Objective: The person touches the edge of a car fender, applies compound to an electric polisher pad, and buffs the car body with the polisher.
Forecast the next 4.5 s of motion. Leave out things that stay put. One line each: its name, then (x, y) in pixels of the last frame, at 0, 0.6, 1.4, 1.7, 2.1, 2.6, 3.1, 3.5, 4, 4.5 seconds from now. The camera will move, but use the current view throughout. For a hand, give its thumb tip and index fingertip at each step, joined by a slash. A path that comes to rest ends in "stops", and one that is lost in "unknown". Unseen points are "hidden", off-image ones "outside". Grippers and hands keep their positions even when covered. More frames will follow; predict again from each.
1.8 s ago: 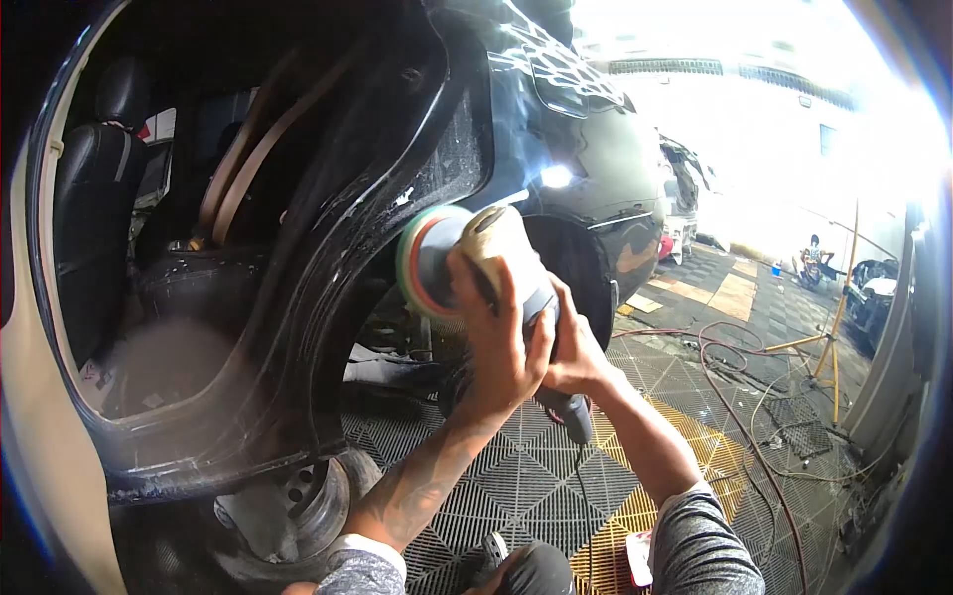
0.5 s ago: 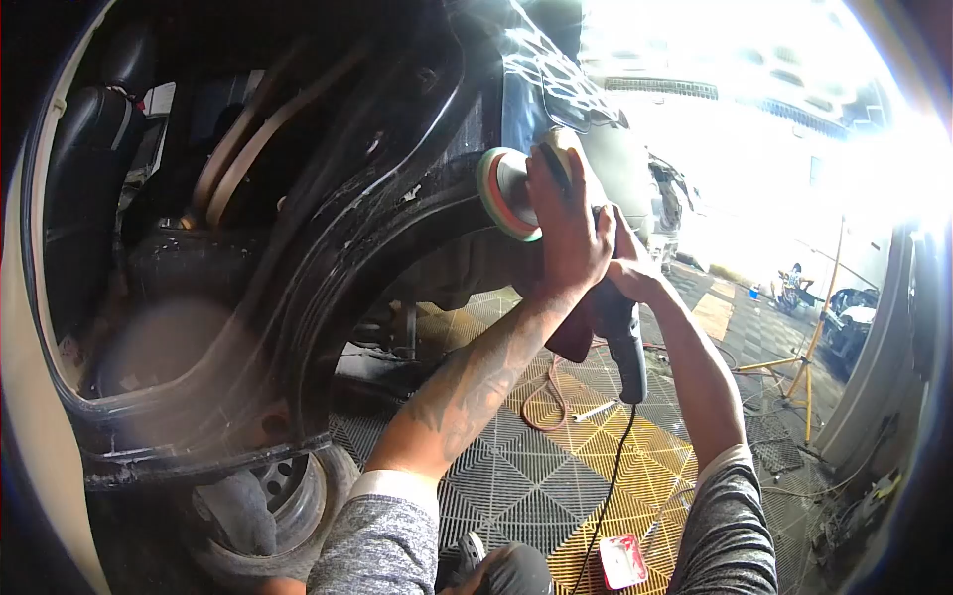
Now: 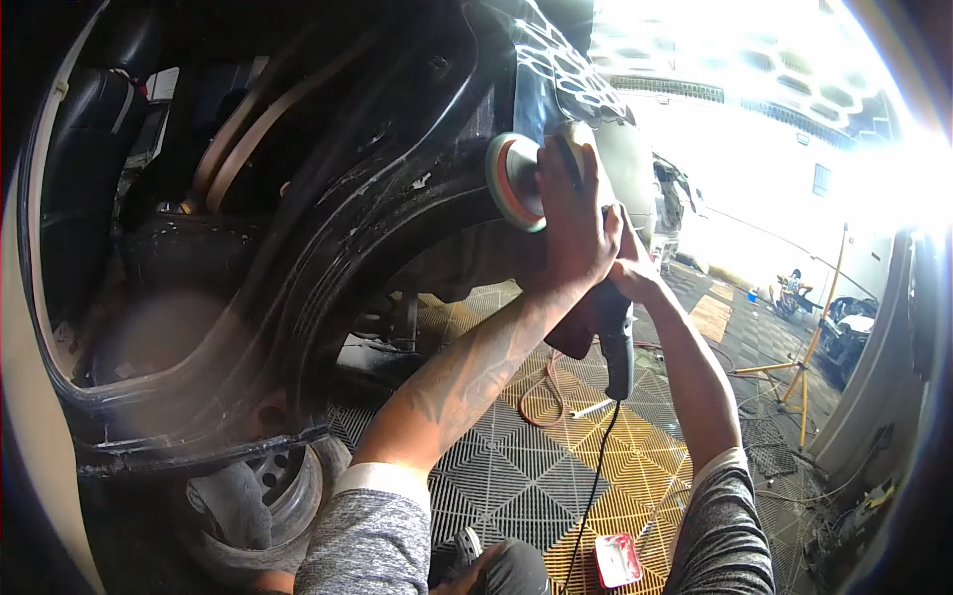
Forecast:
corded electric polisher with green pad: (587, 234) (593, 210) (593, 200) (588, 157) (593, 162) (601, 254) (555, 290) (578, 289) (502, 318) (557, 300)
left hand: (611, 204)/(586, 143) (615, 183)/(586, 122) (615, 176)/(585, 114) (608, 127)/(588, 64) (611, 131)/(586, 67) (618, 225)/(594, 166) (584, 281)/(560, 221) (600, 272)/(582, 209) (522, 334)/(491, 271) (589, 250)/(561, 170)
right hand: (589, 260)/(599, 195) (591, 233)/(602, 175) (587, 224)/(603, 166) (578, 170)/(602, 121) (583, 173)/(606, 126) (607, 280)/(610, 213) (555, 328)/(578, 253) (570, 324)/(588, 253) (494, 372)/(529, 286) (538, 324)/(577, 272)

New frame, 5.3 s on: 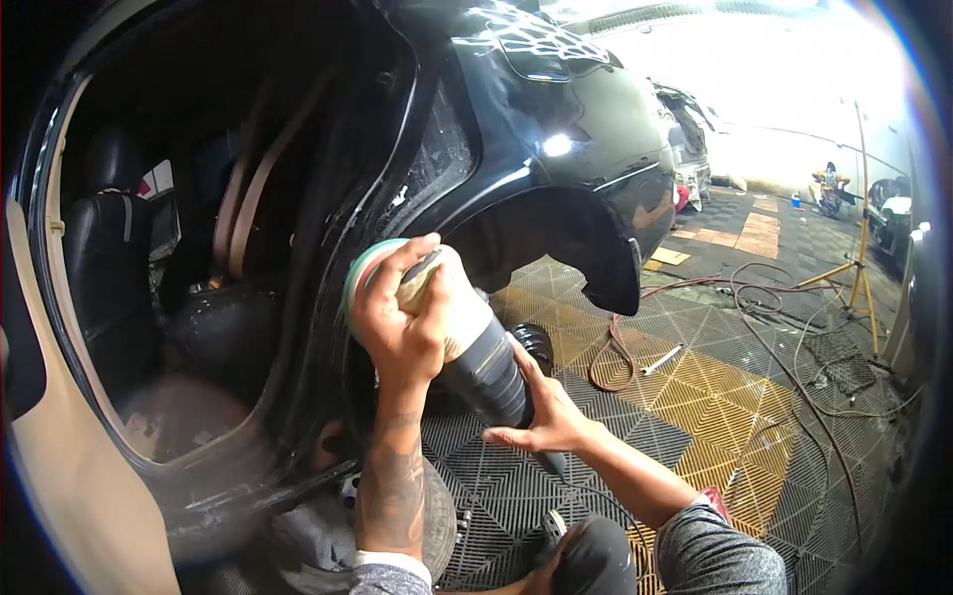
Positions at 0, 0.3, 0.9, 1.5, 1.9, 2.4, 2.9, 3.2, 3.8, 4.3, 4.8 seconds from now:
corded electric polisher with green pad: (474, 347) (531, 290) (537, 261) (585, 228) (570, 153) (557, 97) (561, 110) (564, 95) (573, 157) (566, 151) (581, 221)
left hand: (440, 268)/(432, 240) (536, 189)/(530, 172) (537, 164)/(504, 137) (589, 179)/(542, 124) (567, 108)/(517, 56) (548, 49)/(504, 3) (548, 59)/(509, 16) (551, 42)/outside (564, 104)/(517, 55) (566, 98)/(516, 49) (577, 158)/(529, 111)
right hand: (490, 434)/(512, 331) (531, 380)/(567, 296) (517, 308)/(568, 207) (573, 259)/(594, 158) (553, 185)/(571, 95) (528, 115)/(555, 38) (538, 130)/(558, 50) (535, 111)/(558, 38) (558, 179)/(568, 90) (553, 173)/(566, 85) (575, 241)/(581, 140)

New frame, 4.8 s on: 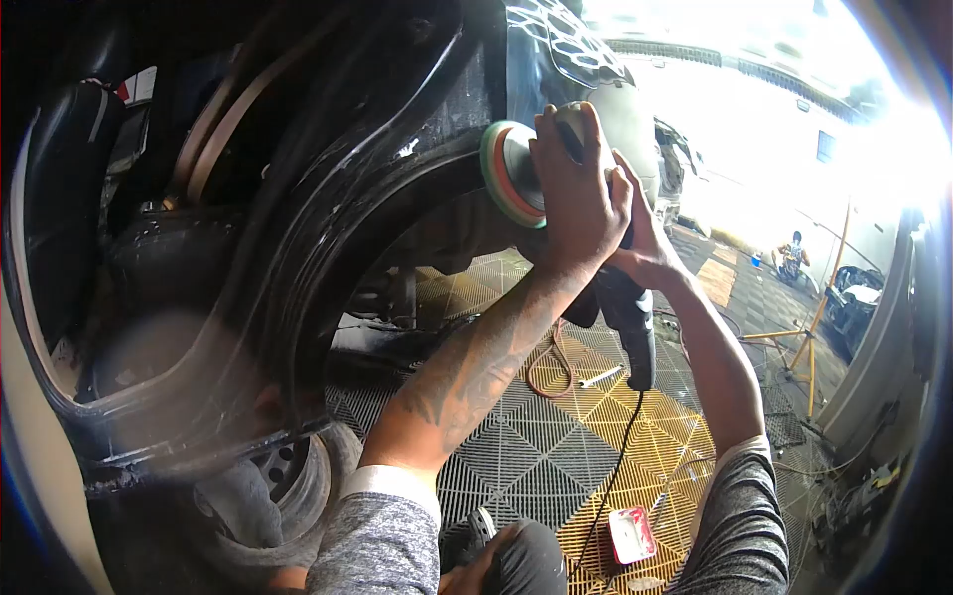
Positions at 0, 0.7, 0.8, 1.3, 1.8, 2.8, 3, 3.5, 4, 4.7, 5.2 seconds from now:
corded electric polisher with green pad: (599, 228) (582, 249) (576, 256) (574, 260) (602, 218) (605, 233) (605, 211) (543, 277) (582, 257) (608, 140) (600, 101)
left hand: (612, 166)/(589, 104) (602, 195)/(589, 125) (598, 204)/(586, 136) (597, 211)/(578, 141) (617, 159)/(596, 95) (617, 172)/(593, 108) (616, 153)/(595, 92) (567, 232)/(539, 160) (606, 209)/(593, 138) (612, 85)/(591, 28) (615, 49)/(592, 2)
right hand: (584, 245)/(617, 149) (569, 269)/(614, 174) (566, 280)/(611, 183) (564, 285)/(607, 187) (587, 232)/(623, 144) (592, 248)/(622, 155) (591, 229)/(624, 140) (531, 309)/(580, 203) (565, 283)/(616, 188) (580, 154)/(616, 80) (570, 108)/(615, 45)

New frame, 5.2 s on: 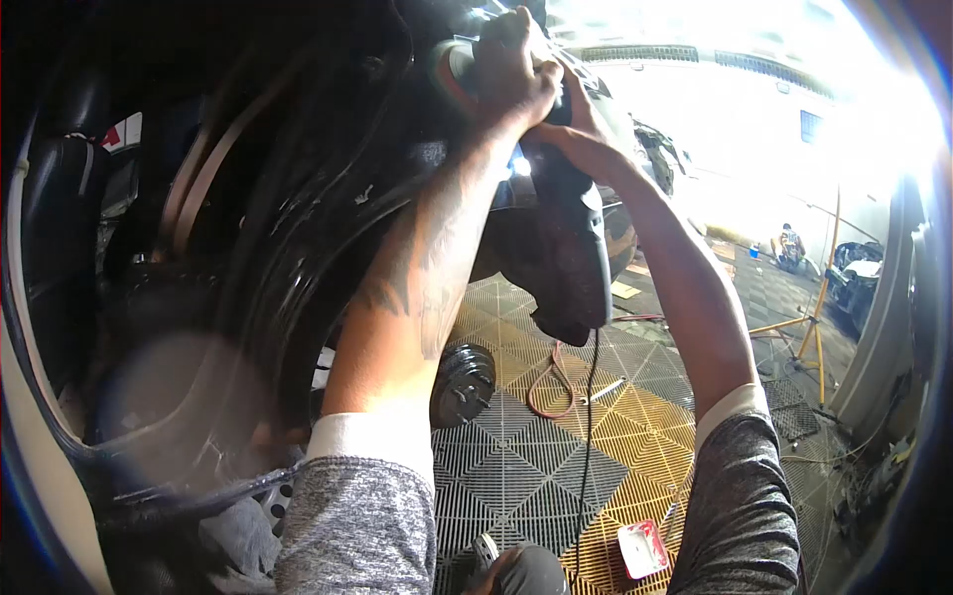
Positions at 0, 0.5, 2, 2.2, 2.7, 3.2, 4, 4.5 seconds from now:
corded electric polisher with green pad: (551, 119) (566, 228) (548, 253) (528, 266) (429, 329) (511, 274) (412, 353) (482, 314)
left hand: (560, 61)/(529, 16) (570, 174)/(543, 108) (565, 194)/(546, 125) (541, 189)/(499, 105) (412, 211)/(409, 174) (539, 174)/(546, 167) (397, 205)/(413, 188) (536, 195)/(524, 184)
right hand: (518, 131)/(562, 57) (545, 254)/(579, 157) (529, 271)/(580, 178) (502, 299)/(563, 200) (441, 463)/(494, 340) (496, 428)/(501, 406) (450, 476)/(444, 440) (462, 452)/(469, 424)

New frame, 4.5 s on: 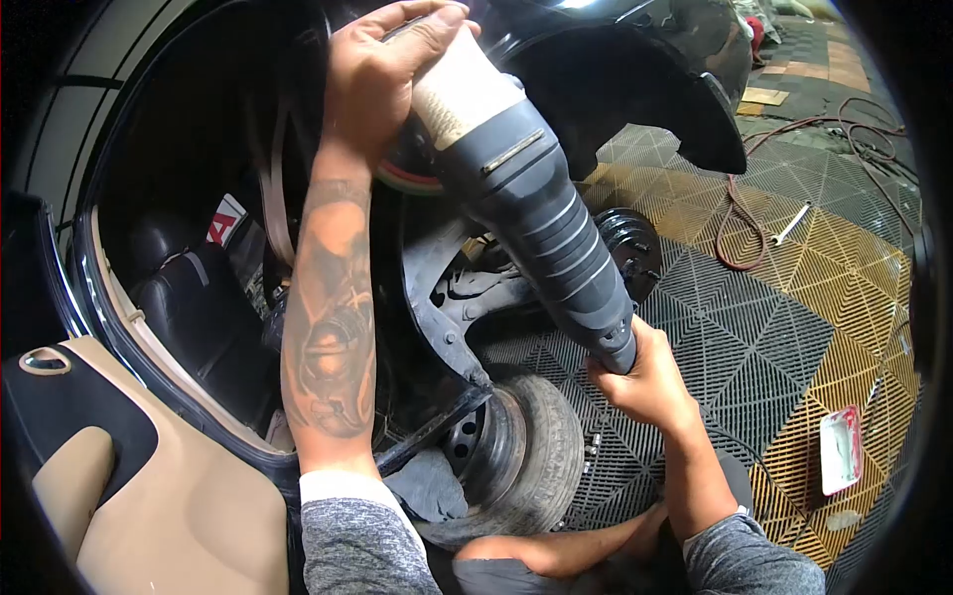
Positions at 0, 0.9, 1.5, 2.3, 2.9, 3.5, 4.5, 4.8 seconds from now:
corded electric polisher with green pad: (514, 186) (483, 196) (495, 173) (467, 229) (456, 344) (483, 264) (511, 196) (551, 133)
left hand: (449, 14)/(458, 13) (397, 30)/(421, 24) (410, 6)/outside (356, 77)/(385, 59) (322, 306)/(323, 257) (369, 121)/(392, 100) (411, 24)/(444, 18) outside
right hand: (586, 364)/(592, 324) (583, 346)/(570, 341) (604, 313)/(585, 340) (562, 393)/(562, 357) (593, 396)/(586, 374) (579, 395)/(577, 371) (576, 381)/(612, 279) (601, 331)/(637, 235)

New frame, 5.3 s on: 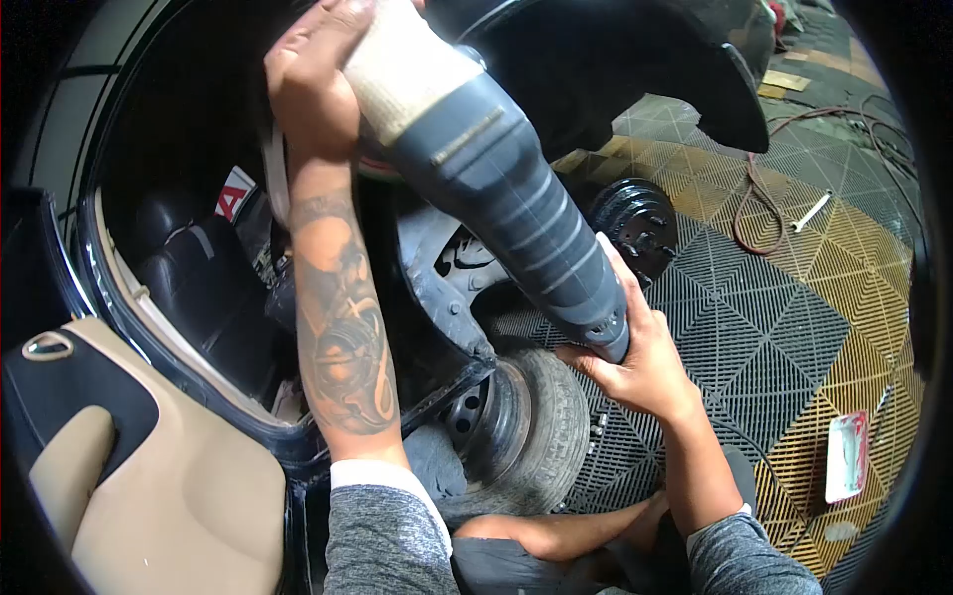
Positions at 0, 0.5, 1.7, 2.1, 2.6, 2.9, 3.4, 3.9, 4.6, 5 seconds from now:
corded electric polisher with green pad: (484, 167) (430, 313) (520, 135) (449, 261) (435, 315) (433, 293) (469, 220) (498, 143) (451, 229) (438, 333)
left hand: (339, 3)/outside (262, 268)/(280, 216) outside (273, 157)/(312, 114) (261, 260)/(282, 205) (262, 211)/(295, 161) (319, 61)/(367, 39) outside (274, 109)/(317, 72) (278, 300)/(289, 241)
right hand: (567, 353)/(604, 240) (579, 384)/(571, 351) (598, 342)/(591, 300) (588, 373)/(577, 338) (586, 391)/(575, 360) (582, 393)/(573, 359) (588, 390)/(581, 345) (597, 349)/(591, 302) (588, 363)/(575, 324) (581, 387)/(564, 353)

